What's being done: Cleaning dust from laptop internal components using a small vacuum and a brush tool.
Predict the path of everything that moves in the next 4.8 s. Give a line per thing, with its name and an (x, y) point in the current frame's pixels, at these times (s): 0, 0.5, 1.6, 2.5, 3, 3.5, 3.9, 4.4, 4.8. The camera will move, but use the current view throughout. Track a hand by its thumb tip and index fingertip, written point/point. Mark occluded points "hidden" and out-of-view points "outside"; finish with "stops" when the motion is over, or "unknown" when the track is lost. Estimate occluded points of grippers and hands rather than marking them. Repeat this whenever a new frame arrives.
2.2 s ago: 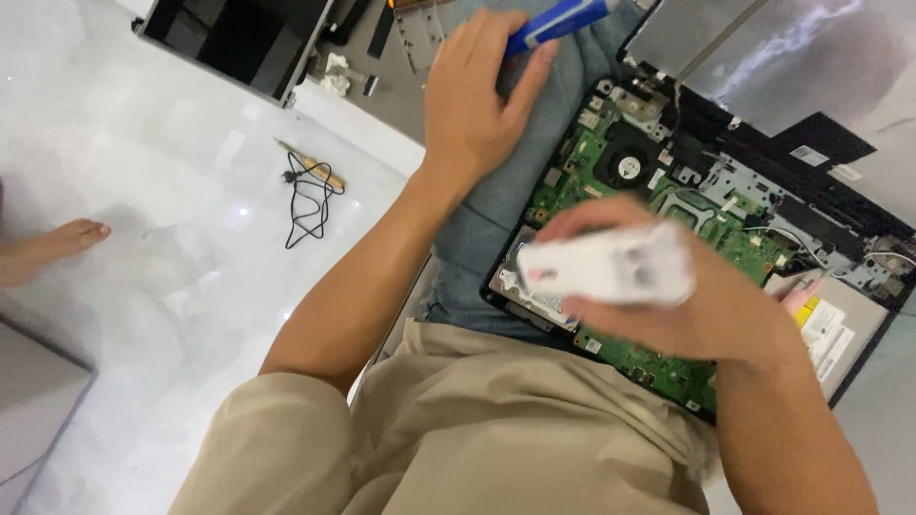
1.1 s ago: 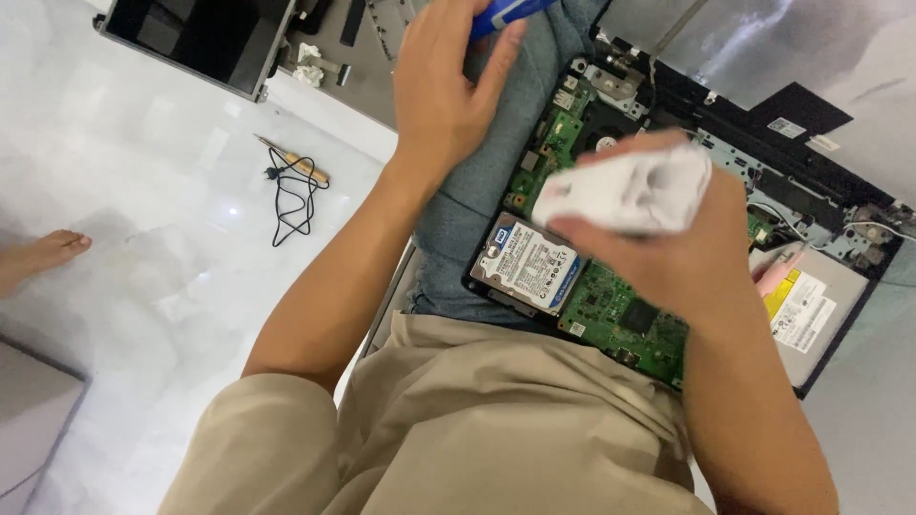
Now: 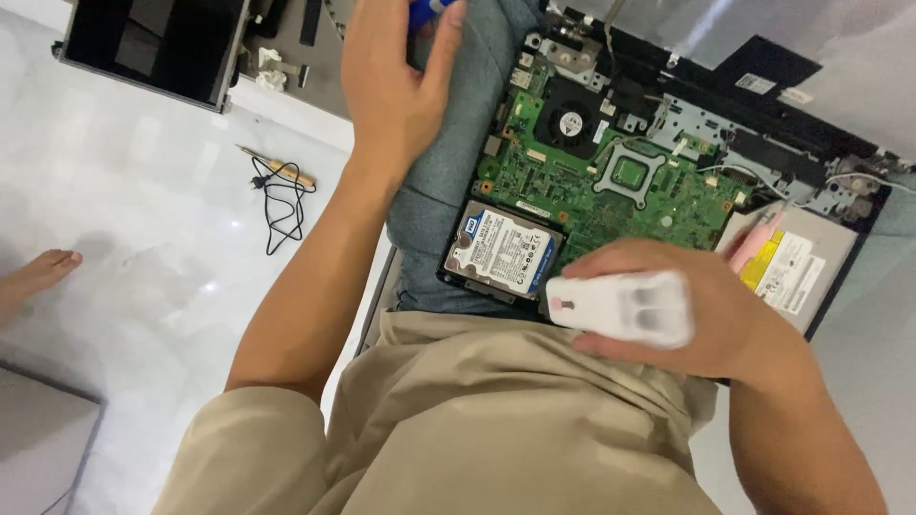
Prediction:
white cleaning brush with grey bristles: (620, 308) (701, 276) (680, 288) (725, 311) (641, 329) (690, 314) (669, 288) (652, 197) (599, 93)
blue-handled screwdriver: (428, 10) (453, 3) outside (492, 388) (454, 364) (410, 330) (382, 82) (457, 8) outside
left hand: (460, 17)/outside (468, 12)/outside outside (468, 394)/(513, 379) (454, 368)/(475, 351) (395, 354)/(396, 343) (438, 97)/(419, 103) unknown
right hand: (600, 335)/(591, 256) (667, 312)/(665, 240) (666, 324)/(693, 273) (712, 340)/(764, 288) (632, 364)/(663, 309) (676, 341)/(730, 288) (657, 322)/(682, 270) (659, 221)/(713, 152) (583, 146)/(603, 68)

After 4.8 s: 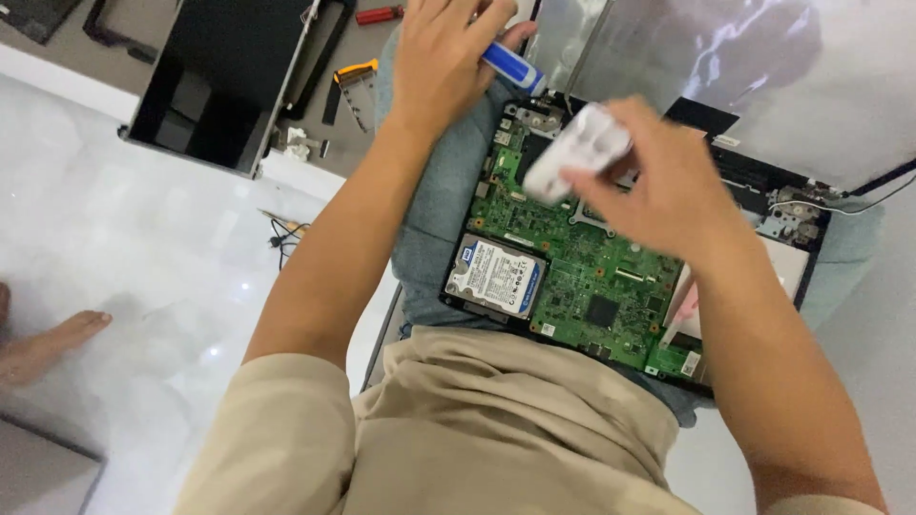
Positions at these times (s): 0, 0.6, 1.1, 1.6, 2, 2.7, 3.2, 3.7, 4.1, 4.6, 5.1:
white cleaning brush with grey bristles: (577, 152) (544, 146) (538, 202) (614, 218) (549, 190) (622, 198) (567, 174) (550, 167) (532, 198) (531, 204) (524, 158)
left hand: (532, 25)/(507, 12) (522, 38)/(495, 29) (526, 37)/(493, 37) (529, 38)/(497, 41) (539, 39)/(507, 34) (540, 37)/(499, 40) (526, 38)/(493, 40) (520, 40)/(490, 39) (518, 37)/(492, 33) (526, 31)/(482, 33) (526, 30)/(478, 30)
right hand: (569, 190)/(577, 135) (544, 188)/(551, 130) (547, 234)/(548, 178) (612, 251)/(623, 206) (552, 220)/(562, 167) (628, 232)/(639, 169) (572, 209)/(582, 143) (552, 201)/(563, 137) (535, 231)/(532, 176) (526, 254)/(519, 187) (518, 200)/(505, 154)

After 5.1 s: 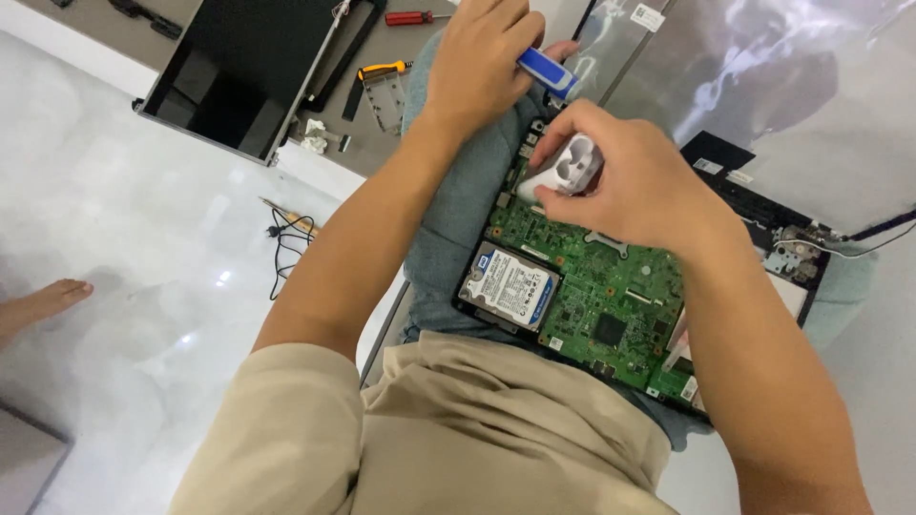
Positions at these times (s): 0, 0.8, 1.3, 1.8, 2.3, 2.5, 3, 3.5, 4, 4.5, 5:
white cleaning brush with grey bristles: (563, 170) (586, 150) (570, 170) (585, 130) (608, 126) (632, 134) (639, 99) (640, 112) (651, 192) (677, 207) (723, 213)
left hand: (575, 48)/(528, 42) (563, 56)/(521, 46) (563, 56)/(519, 52) (567, 59)/(523, 53) (564, 60)/(529, 57) (572, 62)/(531, 57) (576, 56)/(542, 51) (583, 56)/(543, 54) (586, 53)/(542, 54) (593, 51)/(546, 58) (600, 50)/(552, 56)
right hand: (550, 210)/(544, 164) (581, 177)/(582, 131) (585, 201)/(577, 153) (590, 157)/(600, 105) (606, 145)/(628, 97) (630, 153)/(648, 108) (629, 107)/(658, 79) (625, 127)/(665, 93) (649, 219)/(676, 183) (667, 237)/(676, 213) (699, 251)/(722, 221)

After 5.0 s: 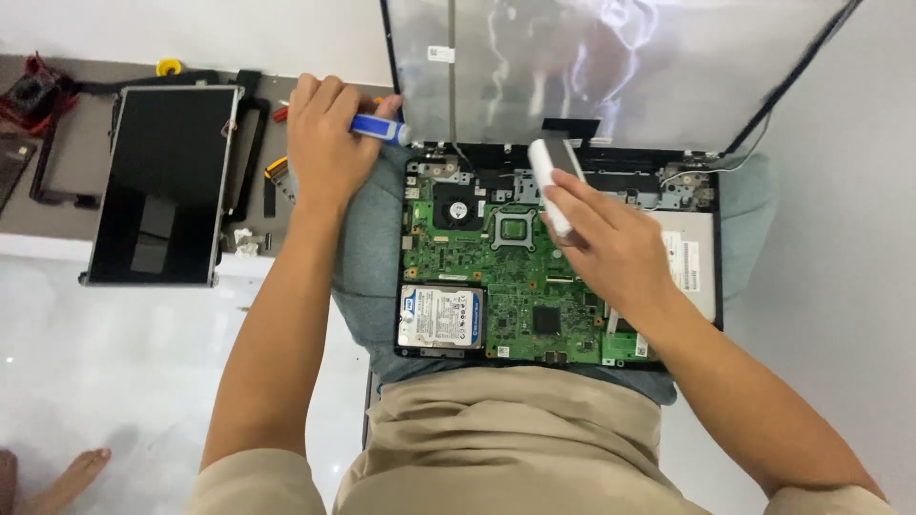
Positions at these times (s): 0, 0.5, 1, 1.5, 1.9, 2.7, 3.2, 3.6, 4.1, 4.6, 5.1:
white cleaning brush with grey bristles: (555, 179) (574, 168) (607, 173) (610, 174) (567, 178) (659, 191) (556, 166) (648, 185) (685, 188) (631, 152) (598, 122)
left hand: (398, 96)/(366, 116) (401, 98)/(370, 114) (401, 101)/(372, 115) (404, 100)/(374, 116) (408, 99)/(378, 115) (411, 97)/(380, 115) (417, 98)/(380, 114) (419, 103)/(381, 115) (417, 100)/(385, 113) (409, 102)/(384, 108) (410, 100)/(379, 113)
right hand: (558, 216)/(553, 187) (576, 214)/(567, 182) (599, 208)/(594, 184) (606, 216)/(604, 187) (576, 218)/(567, 192) (651, 226)/(657, 195) (569, 200)/(561, 176) (646, 221)/(650, 192) (685, 219)/(698, 190) (654, 185)/(674, 148) (621, 164)/(638, 116)

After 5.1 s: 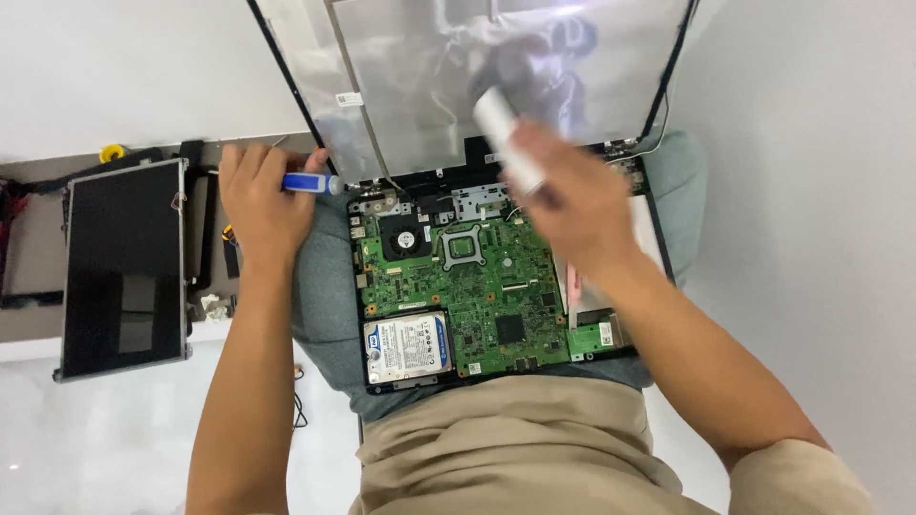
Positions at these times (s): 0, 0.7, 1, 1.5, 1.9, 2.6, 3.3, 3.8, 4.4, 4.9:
white cleaning brush with grey bristles: (508, 136) (444, 166) (426, 134) (487, 66) (470, 268) (477, 264) (477, 264) (477, 264) (477, 264) (466, 243)
blue-handled screwdriver: (308, 183) (307, 188) (308, 187) (308, 186) (306, 189) (556, 255) (598, 249) (592, 254) (610, 248) (653, 239)
left hand: (326, 151)/(299, 169) (321, 152)/(292, 172) (318, 154)/(290, 173) (319, 155)/(288, 175) (317, 158)/(289, 176) (543, 244)/(566, 168) (461, 8)/outside outside (451, 83)/(457, 44) (511, 262)/(469, 197)
right hand: (528, 174)/(524, 130) (480, 204)/(445, 156) (457, 181)/(421, 132) (473, 146)/(456, 86) (491, 314)/(463, 284) (572, 277)/(565, 233) (629, 273)/(614, 255) (620, 276)/(606, 259) (637, 271)/(625, 254) (659, 263)/(663, 223)

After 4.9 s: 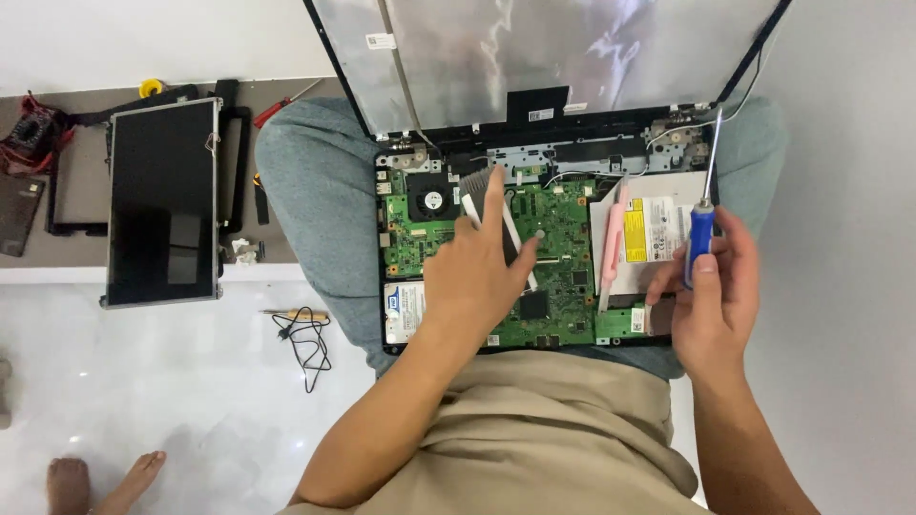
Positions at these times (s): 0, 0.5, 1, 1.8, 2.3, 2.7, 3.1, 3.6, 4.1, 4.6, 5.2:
white cleaning brush with grey bristles: (485, 215) (593, 260) (536, 238) (538, 251) (548, 257) (552, 263) (547, 247) (526, 232) (498, 204) (473, 223) (456, 218)
blue-handled screwdriver: (701, 229) (695, 241) (686, 259) (632, 280) (640, 278) (671, 232) (685, 235) (610, 293) (612, 335) (614, 283) (584, 292)
left hand: (533, 241)/(492, 164) (611, 303)/(597, 242) (538, 245)/(549, 226) (470, 228)/(549, 229) (482, 231)/(558, 233) (498, 243)/(559, 243) (489, 220)/(557, 233) (486, 226)/(539, 218) (466, 213)/(514, 201) (488, 244)/(487, 207) (506, 239)/(470, 215)
right hand: (703, 258)/(717, 211) (686, 262)/(672, 220) (687, 279)/(695, 246) (634, 301)/(627, 263) (643, 291)/(636, 255) (661, 242)/(663, 209) (680, 243)/(683, 212) (609, 309)/(599, 274) (613, 347)/(606, 314) (580, 288)/(578, 248) (579, 254)/(545, 264)

